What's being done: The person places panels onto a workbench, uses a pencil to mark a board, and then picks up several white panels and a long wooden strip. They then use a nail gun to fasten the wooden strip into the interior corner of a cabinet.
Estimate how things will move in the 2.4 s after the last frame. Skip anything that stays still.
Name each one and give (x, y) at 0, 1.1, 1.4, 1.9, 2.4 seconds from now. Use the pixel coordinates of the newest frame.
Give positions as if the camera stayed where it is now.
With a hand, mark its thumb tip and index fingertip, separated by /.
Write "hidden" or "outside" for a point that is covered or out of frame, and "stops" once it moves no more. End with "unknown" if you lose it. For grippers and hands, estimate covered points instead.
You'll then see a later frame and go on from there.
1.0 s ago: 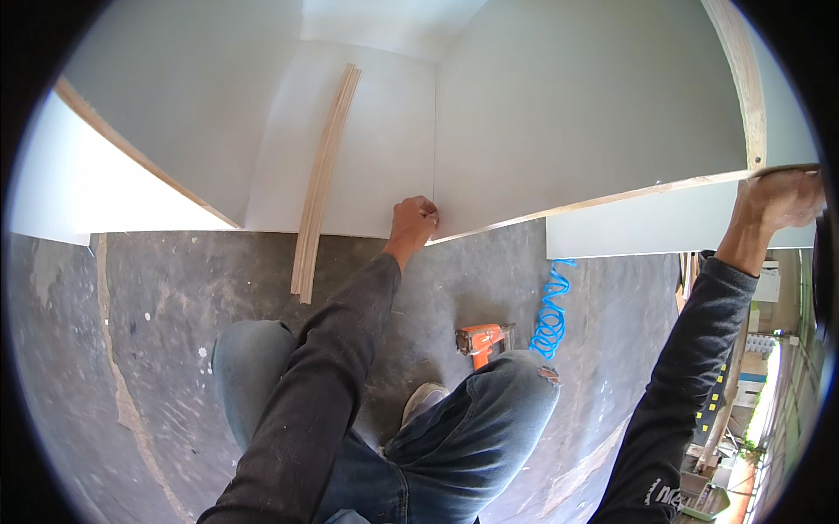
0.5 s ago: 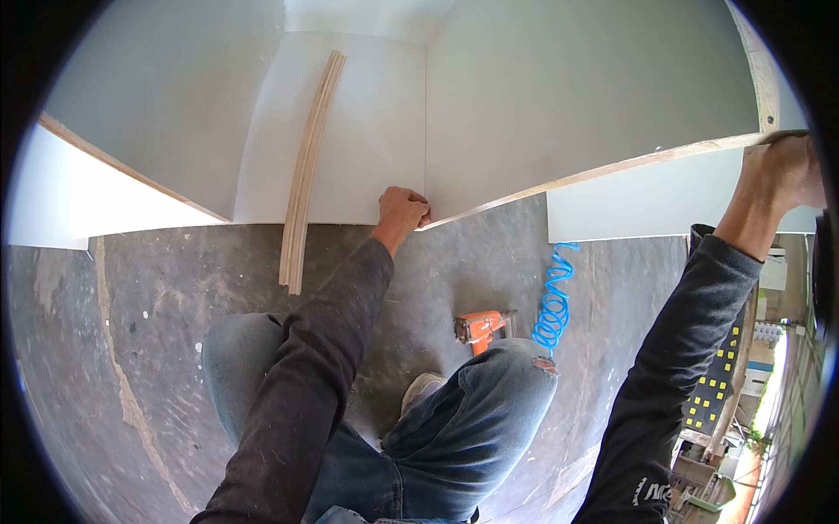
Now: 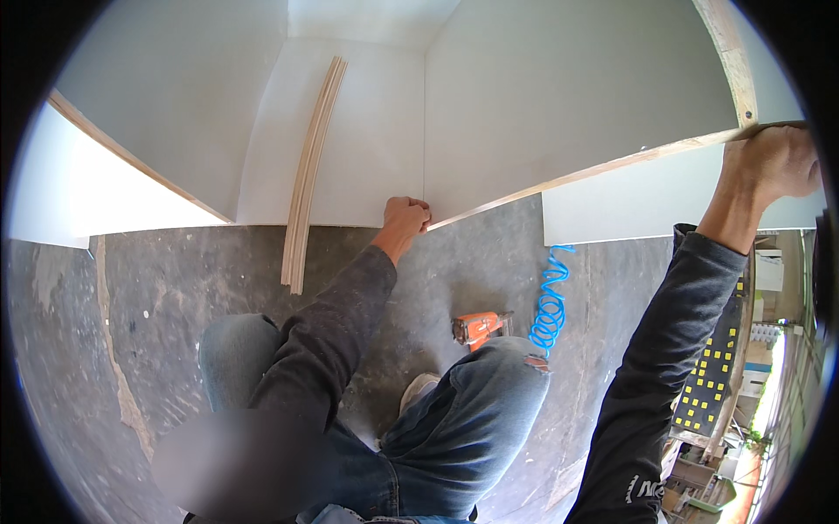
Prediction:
long thin wooden strip: (606, 166) (626, 155) (601, 144) (606, 158) (605, 154)
left hand: (426, 210)/(426, 209) (420, 195)/(415, 201) (434, 182)/(436, 169) (453, 202)/(461, 185) (449, 204)/(458, 187)

